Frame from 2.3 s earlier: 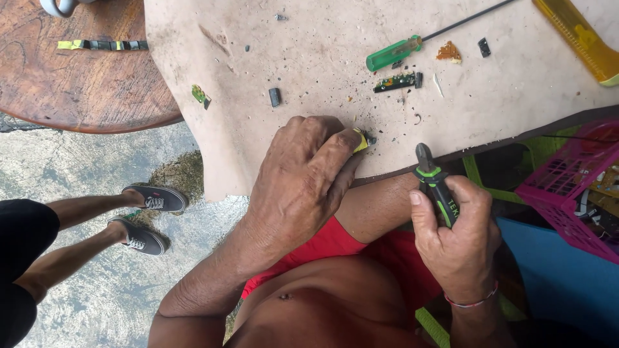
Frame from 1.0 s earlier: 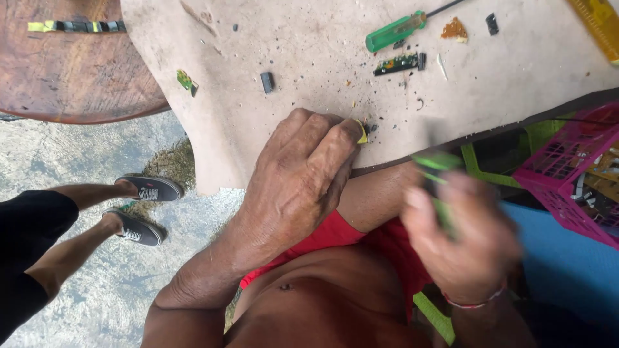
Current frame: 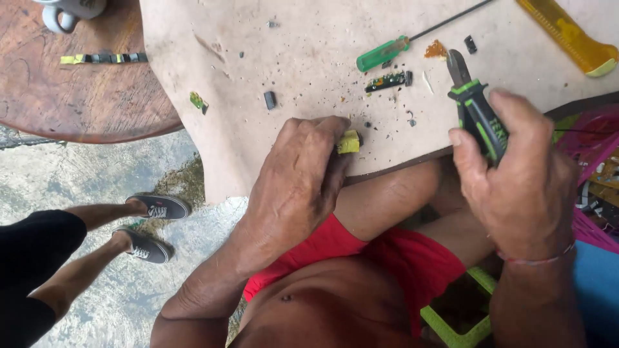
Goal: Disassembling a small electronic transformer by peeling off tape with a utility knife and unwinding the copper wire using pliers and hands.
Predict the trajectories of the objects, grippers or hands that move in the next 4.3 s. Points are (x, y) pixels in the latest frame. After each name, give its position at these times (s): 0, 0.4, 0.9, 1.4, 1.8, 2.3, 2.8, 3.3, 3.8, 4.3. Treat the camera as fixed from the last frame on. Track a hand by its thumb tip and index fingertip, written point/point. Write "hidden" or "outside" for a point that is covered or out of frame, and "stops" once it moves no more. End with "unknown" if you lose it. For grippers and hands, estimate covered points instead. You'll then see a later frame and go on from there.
small yellow-taped transformer: (349, 142) (351, 134) (328, 124) (320, 129) (324, 132) (448, 78) (511, 33) (511, 31) (506, 32) (511, 23)
green and black cutting pliers: (474, 106) (464, 83) stops
green-handled screwdriver: (410, 40) (410, 40) (410, 40) (410, 40) (410, 39) (589, 133) (611, 117) (562, 57) hidden hidden
yellow utility knife: (565, 31) (565, 31) (560, 11) (613, 11) outside stops
left hand: (346, 154)/(345, 125) (350, 148)/(348, 127) (328, 139)/(320, 106) (316, 142)/(313, 124) (320, 140)/(325, 119) (431, 98)/(461, 81) (491, 38)/(499, 41) (490, 47)/(504, 35) (493, 52)/(491, 45) (498, 50)/(500, 33)
right hand: (457, 136)/(504, 101) (490, 61)/(503, 47) (549, 48)/(579, 3) (499, 6)/outside outside (540, 211)/(535, 189) (547, 221)/(544, 201) (535, 164)/(530, 156) (551, 181)/(539, 167) (548, 178)/(532, 166)

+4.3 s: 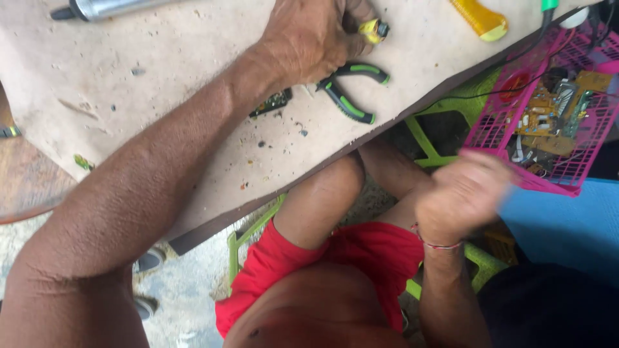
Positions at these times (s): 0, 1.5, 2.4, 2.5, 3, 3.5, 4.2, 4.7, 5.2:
small yellow-taped transformer: (373, 31) (371, 16) (371, 15) (372, 17) (363, 30) (358, 32) (358, 26) (354, 38) (359, 34)
green-handled screwdriver: hidden (434, 84) (401, 63) (400, 64) (413, 58) (419, 41) (389, 45) (368, 47) (598, 83)
left hand: (371, 55)/(367, 41) (353, 39)/(370, 9) (374, 4)/(376, 6) (371, 25)/(368, 10) (352, 41)/(376, 18) (350, 44)/outside (347, 39)/(343, 12) (350, 43)/(340, 13) (350, 40)/(338, 4)
right hand: (445, 158)/(432, 150) (426, 175)/(413, 171) (409, 161)/(403, 154) (408, 162)/(402, 155) (420, 164)/(412, 158) (422, 162)/(417, 147) (440, 168)/(429, 155) (435, 171)/(429, 161) (500, 177)/(480, 163)

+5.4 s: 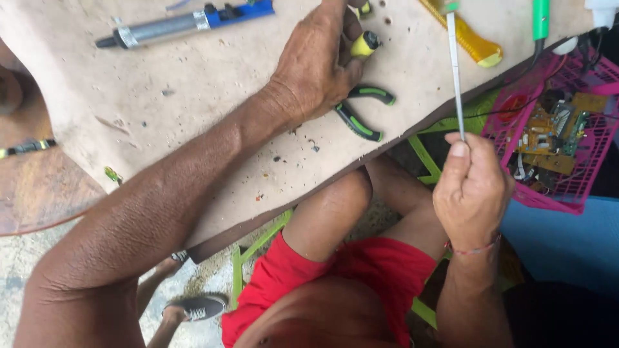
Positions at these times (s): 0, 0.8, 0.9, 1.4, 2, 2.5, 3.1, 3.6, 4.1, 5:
small yellow-taped transformer: (365, 44) (360, 94) (355, 105) (353, 116) (355, 109) (353, 111) (350, 108) (355, 123) (354, 129) (355, 131)
green-handled screwdriver: (454, 39) (373, 45) stops
yellow utility knife: (464, 34) (464, 34) (464, 34) (464, 34) (464, 34) (441, 19) (487, 24) (385, 173) stops
left hand: (355, 63)/(362, 22) (351, 107)/(373, 64) (344, 119)/(368, 76) (347, 129)/(362, 99) (345, 117)/(361, 78) (341, 115)/(366, 91) (350, 141)/(368, 83) (357, 159)/(357, 99) (356, 164)/(354, 113) (356, 163)/(358, 123)
right hand: (464, 145)/(451, 138) (412, 125)/(411, 113) (399, 131)/(402, 112) (368, 135)/(374, 134) (369, 146)/(376, 141) (460, 37)/(468, 16) (487, 59)/(484, 23) (395, 186)/(391, 154) (397, 186)/(392, 155) (392, 178)/(388, 156)

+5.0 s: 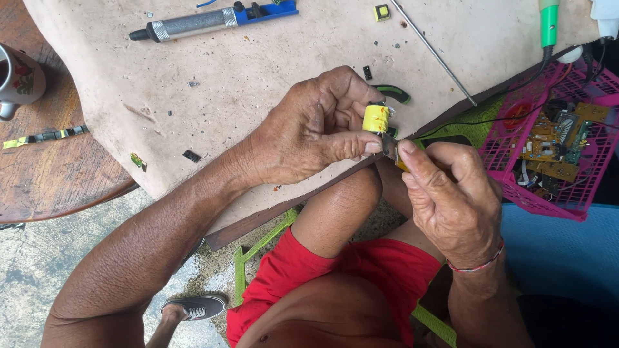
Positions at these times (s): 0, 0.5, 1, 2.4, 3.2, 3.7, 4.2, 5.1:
small yellow-taped transformer: (376, 119) (375, 125) (378, 126) (364, 136) (374, 134) (372, 130) (370, 145) (380, 119)
yellow utility knife: (400, 160) (404, 166) (403, 171) (431, 177) (395, 174) (392, 172) (395, 167) (400, 157)
left hand: (376, 150)/(379, 111) (377, 155)/(378, 114) (383, 158)/(377, 117) (361, 155)/(365, 126) (378, 158)/(377, 127) (371, 153)/(370, 126) (373, 163)/(366, 138) (379, 151)/(385, 105)
right hand: (407, 169)/(406, 145) (415, 175)/(410, 153) (412, 185)/(407, 156) (436, 186)/(437, 138) (398, 190)/(394, 142) (397, 178)/(395, 136) (429, 150)/(433, 121) (393, 176)/(397, 129)

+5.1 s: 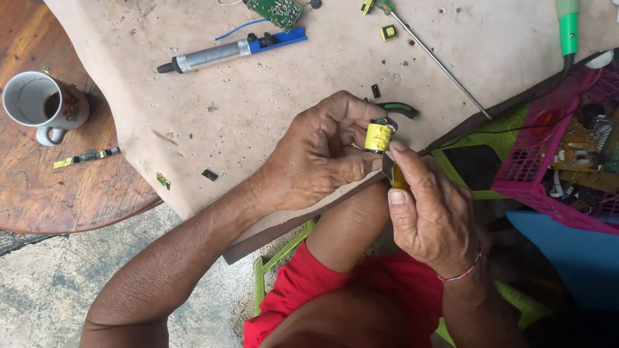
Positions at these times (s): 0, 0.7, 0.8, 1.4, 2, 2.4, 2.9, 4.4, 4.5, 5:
small yellow-taped transformer: (378, 136) (376, 141) (378, 144) (379, 144) (380, 150) (380, 150) (377, 136) (378, 140) (378, 140) (379, 145)
yellow utility knife: (397, 174) (398, 178) (402, 175) (404, 183) (399, 182) (397, 178) (445, 188) (393, 178) stops
left hand: (378, 168)/(383, 123) (384, 170)/(379, 128) (386, 171)/(378, 135) (387, 172)/(381, 131) (385, 173)/(380, 140) (385, 169)/(381, 141) (386, 163)/(374, 124) (386, 171)/(381, 127) (388, 168)/(380, 129) (377, 163)/(379, 135)
right hand: (395, 191)/(398, 145) (397, 190)/(391, 147) (402, 183)/(400, 142) (400, 198)/(403, 152) (394, 196)/(401, 152) (393, 191)/(402, 150) (424, 207)/(425, 154) (392, 193)/(396, 154) stops

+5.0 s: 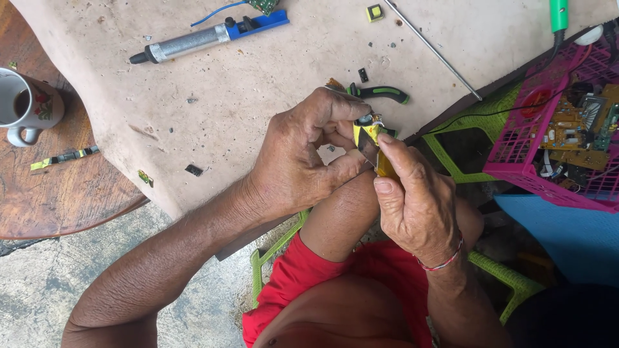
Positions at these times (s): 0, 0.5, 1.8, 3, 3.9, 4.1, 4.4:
small yellow-taped transformer: (367, 131) (371, 141) (354, 118) (345, 115) (349, 121) stops
yellow utility knife: (383, 165) (398, 162) (414, 133) (417, 128) (419, 129) (428, 127) (436, 128)
left hand: (365, 150)/(366, 121) (368, 175)/(367, 127) (358, 143)/(369, 97) (360, 133)/(358, 79) (372, 142)/(363, 112) (372, 140)/(371, 108) (371, 145)/(373, 107)
right hand: (381, 178)/(385, 136) (397, 179)/(396, 134) (411, 157)/(420, 109) (365, 141)/(392, 98) (380, 121)/(379, 119) (388, 114)/(389, 112) (392, 111)/(395, 112)

